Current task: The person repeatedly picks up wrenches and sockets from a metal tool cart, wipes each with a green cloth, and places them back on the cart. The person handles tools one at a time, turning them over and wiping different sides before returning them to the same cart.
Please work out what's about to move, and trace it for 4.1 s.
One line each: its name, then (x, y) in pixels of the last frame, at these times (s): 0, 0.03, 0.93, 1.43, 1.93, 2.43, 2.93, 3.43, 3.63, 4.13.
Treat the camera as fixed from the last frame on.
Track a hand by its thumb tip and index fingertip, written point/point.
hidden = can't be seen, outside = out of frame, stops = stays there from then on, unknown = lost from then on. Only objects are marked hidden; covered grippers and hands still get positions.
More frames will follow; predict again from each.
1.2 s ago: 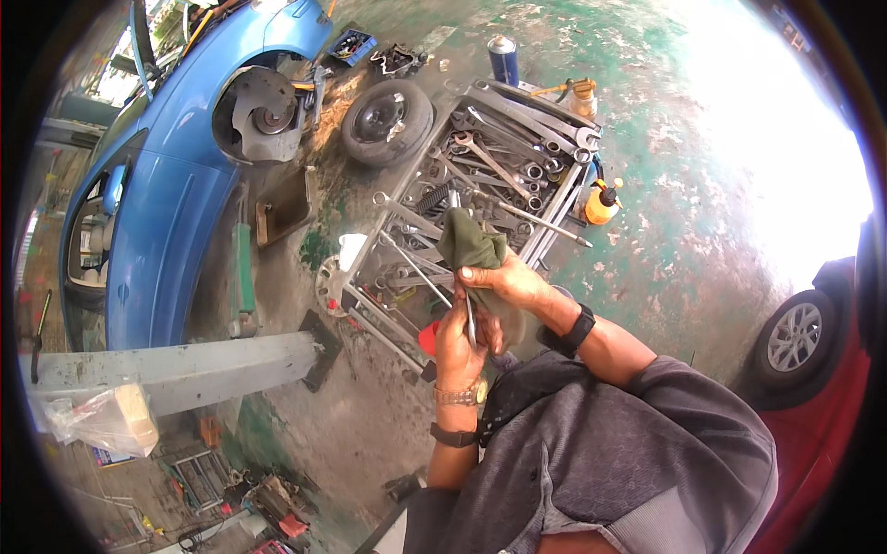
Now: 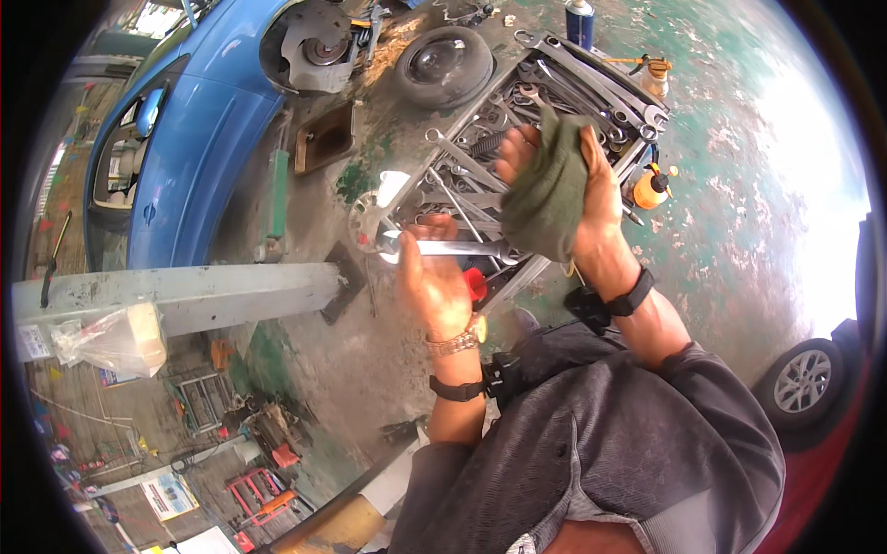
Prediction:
green cloth: (545, 187) (540, 183) (466, 237) (518, 202) (530, 149) (650, 204) (655, 218) (645, 218) stops
silver open-end wrench: (450, 248) (460, 248) (360, 195) (414, 239) (441, 234) (450, 233) (464, 192) stops
long thin silver socket wrench: (455, 204) (455, 204) (455, 204) (455, 204) (455, 204) (455, 204) (455, 204) (455, 204) (457, 209) (483, 197)
left hand: (401, 241)/(418, 233) (417, 237)/(434, 230) (390, 229)/(425, 216) (450, 234)/(462, 224) (521, 228)/(519, 223) (469, 216)/(471, 223) (450, 228)/(453, 224) (450, 220)/(453, 220) (477, 221)/(473, 226) (457, 230)/(459, 223)
right hand: (585, 135)/(532, 131) (581, 131)/(525, 126) (487, 271)/(476, 239) (519, 235)/(512, 209) (524, 173)/(532, 144) (665, 193)/(658, 182) (670, 210)/(664, 202) (658, 205)/(651, 199) (660, 205)/(653, 199) (667, 209)/(655, 202)

